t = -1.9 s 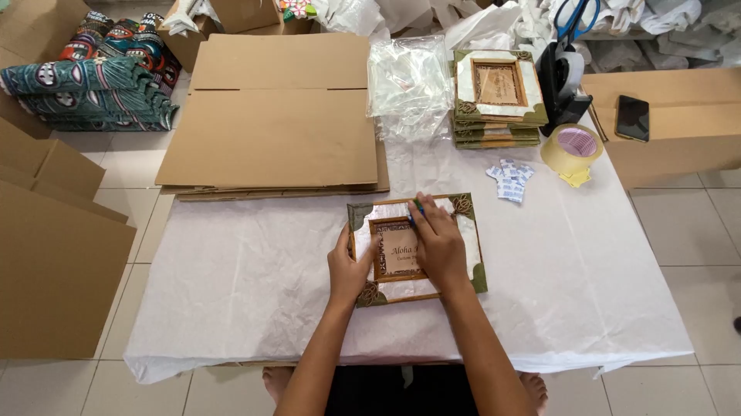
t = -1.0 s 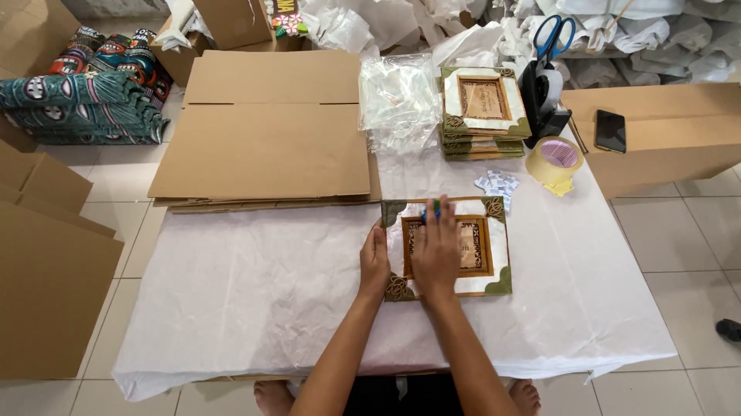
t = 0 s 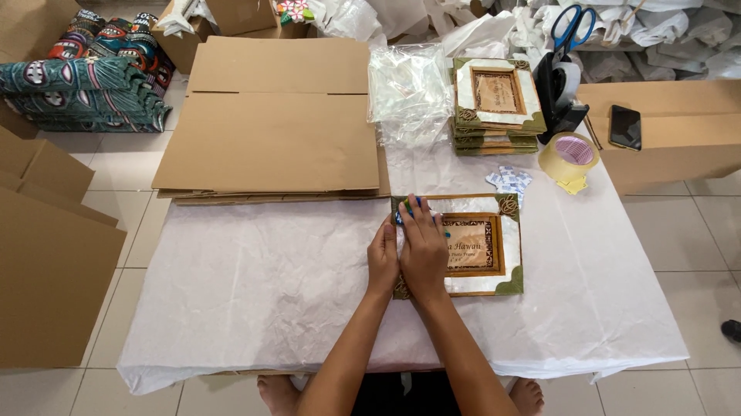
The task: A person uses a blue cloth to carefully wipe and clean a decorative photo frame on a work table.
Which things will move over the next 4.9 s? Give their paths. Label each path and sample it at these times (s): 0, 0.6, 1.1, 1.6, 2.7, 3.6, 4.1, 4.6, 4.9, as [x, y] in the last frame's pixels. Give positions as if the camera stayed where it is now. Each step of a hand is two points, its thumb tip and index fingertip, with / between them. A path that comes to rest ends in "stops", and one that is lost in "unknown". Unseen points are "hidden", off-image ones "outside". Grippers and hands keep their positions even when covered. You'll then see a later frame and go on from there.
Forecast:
blue patterned cloth: [411, 210] [412, 203] [409, 218] [428, 204] [405, 220] [401, 220] [407, 235] [426, 208] [413, 201]
right hand: [407, 225]/[398, 205] [404, 220]/[403, 192] [394, 231]/[384, 214] [435, 221]/[432, 193] [407, 226]/[390, 217] [392, 239]/[379, 216] [394, 258]/[380, 238] [428, 225]/[428, 199] [401, 220]/[403, 191]

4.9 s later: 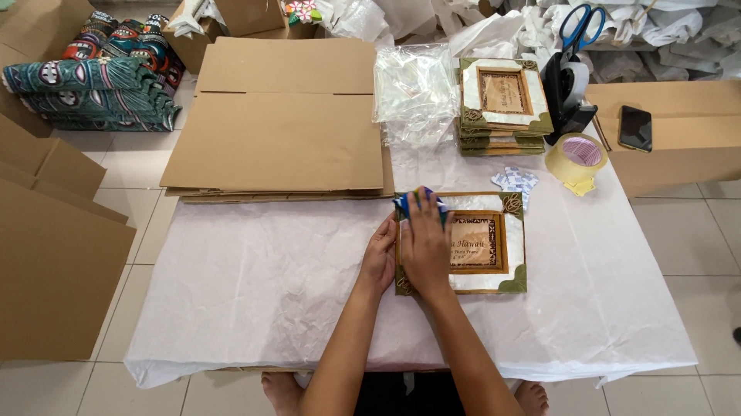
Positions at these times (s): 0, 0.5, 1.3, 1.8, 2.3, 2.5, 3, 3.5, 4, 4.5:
blue patterned cloth: [418, 202] [410, 221] [419, 234] [413, 210] [406, 239] [406, 250] [436, 204] [405, 221] [405, 242] [413, 200]
right hand: [406, 221]/[408, 192] [390, 246]/[387, 216] [431, 242]/[418, 228] [399, 231]/[395, 203] [400, 259]/[384, 239] [406, 264]/[386, 252] [432, 227]/[428, 197] [401, 237]/[387, 216] [403, 260]/[388, 240] [404, 217]/[406, 191]

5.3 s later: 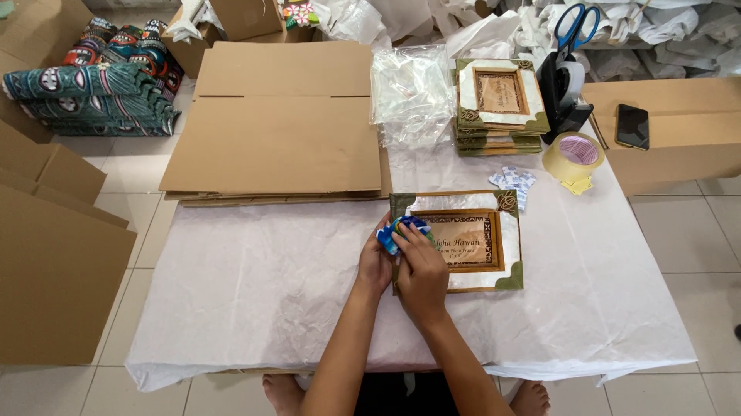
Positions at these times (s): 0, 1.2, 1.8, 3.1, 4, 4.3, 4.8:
blue patterned cloth: [401, 233] [411, 219] [408, 220] [403, 201] [415, 199] [396, 207] [433, 206]
right hand: [403, 249]/[389, 232] [398, 246]/[400, 217] [402, 238]/[393, 214] [394, 228]/[393, 200] [422, 218]/[414, 195] [400, 233]/[390, 212] [448, 222]/[440, 198]

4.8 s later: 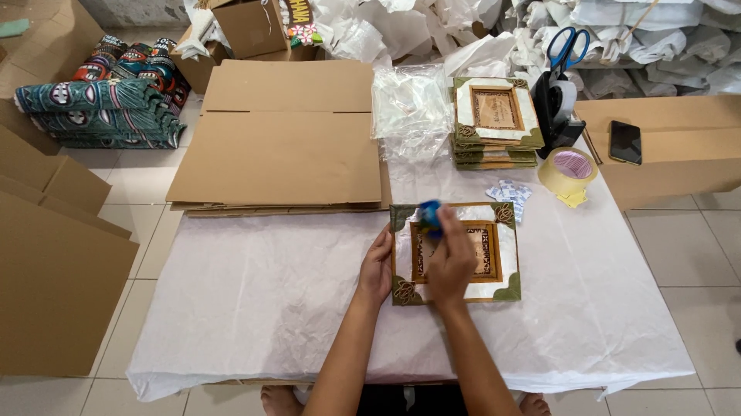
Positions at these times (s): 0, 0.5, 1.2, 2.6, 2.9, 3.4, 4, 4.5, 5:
blue patterned cloth: [431, 218] [408, 221] [441, 215] [423, 210] [400, 210] [440, 208] [398, 218] [403, 213] [423, 206]
right hand: [446, 234]/[438, 210] [393, 240]/[396, 211] [434, 233]/[435, 211] [427, 222]/[420, 207] [403, 224]/[395, 210] [446, 221]/[439, 203] [404, 232]/[391, 220] [413, 227]/[399, 215] [431, 219]/[420, 204]

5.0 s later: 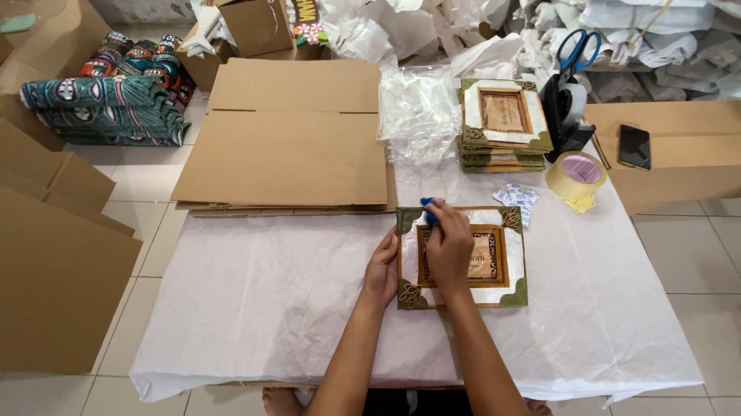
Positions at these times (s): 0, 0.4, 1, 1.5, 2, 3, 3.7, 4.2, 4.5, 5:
blue patterned cloth: [430, 209] [404, 218] [431, 211] [402, 230] [411, 215] [422, 213] [413, 221] [416, 211] [417, 215] [416, 209]
right hand: [437, 222]/[426, 207] [408, 237]/[396, 226] [434, 227]/[424, 211] [408, 248]/[394, 235] [418, 234]/[406, 221] [422, 233]/[414, 215] [416, 240]/[406, 227] [425, 236]/[410, 218] [423, 235]/[410, 219] [421, 234]/[406, 215]

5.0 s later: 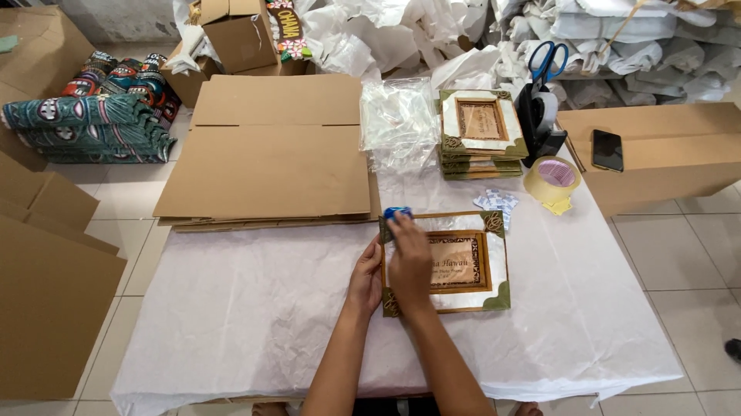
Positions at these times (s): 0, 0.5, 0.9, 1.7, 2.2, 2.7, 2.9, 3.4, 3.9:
blue patterned cloth: [397, 216] [436, 216] [379, 224] [391, 219] [417, 216] [443, 220] [424, 220] [383, 225] [425, 223]
right hand: [403, 240]/[388, 222] [441, 238]/[431, 215] [387, 243]/[374, 230] [396, 241]/[383, 227] [426, 245]/[411, 225] [447, 241]/[442, 216] [425, 236]/[417, 217] [382, 247]/[376, 233] [425, 240]/[421, 224]

